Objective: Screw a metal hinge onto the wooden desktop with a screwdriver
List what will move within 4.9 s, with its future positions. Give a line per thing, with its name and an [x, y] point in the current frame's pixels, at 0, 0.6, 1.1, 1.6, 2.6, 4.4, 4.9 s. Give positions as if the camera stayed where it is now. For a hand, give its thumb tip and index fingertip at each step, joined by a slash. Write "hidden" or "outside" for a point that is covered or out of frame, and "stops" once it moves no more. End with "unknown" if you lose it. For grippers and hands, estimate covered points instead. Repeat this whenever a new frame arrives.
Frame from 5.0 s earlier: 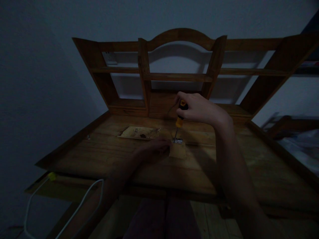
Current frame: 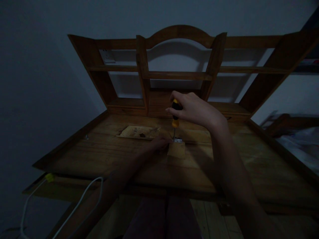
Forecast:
yellow and black screwdriver: [175, 120] [176, 120] [177, 120] [178, 120] [178, 119] [178, 118] [181, 117]
right hand: [169, 111]/[169, 105] [169, 111]/[170, 105] [173, 112]/[172, 106] [173, 111]/[175, 107] [176, 109]/[175, 106] [177, 110]/[175, 104] [179, 108]/[177, 103]

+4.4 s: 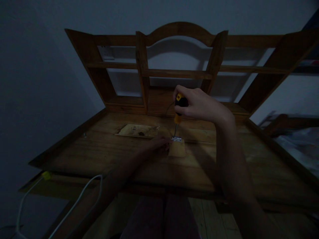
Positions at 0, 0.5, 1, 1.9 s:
yellow and black screwdriver: [178, 116] [181, 115] [184, 115] [185, 117]
right hand: [177, 109]/[175, 103] [179, 107]/[177, 101] [181, 106]/[179, 100] [182, 107]/[181, 103]

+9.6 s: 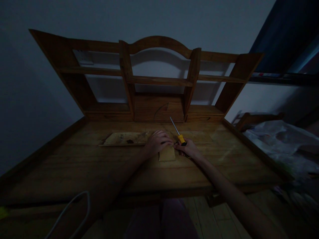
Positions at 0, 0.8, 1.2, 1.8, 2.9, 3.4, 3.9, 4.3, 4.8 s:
left hand: [172, 143]/[173, 143] [173, 142]/[170, 142] [171, 141]/[172, 143] [172, 142]/[172, 139] [173, 146]/[175, 141] [173, 146]/[175, 138] stops

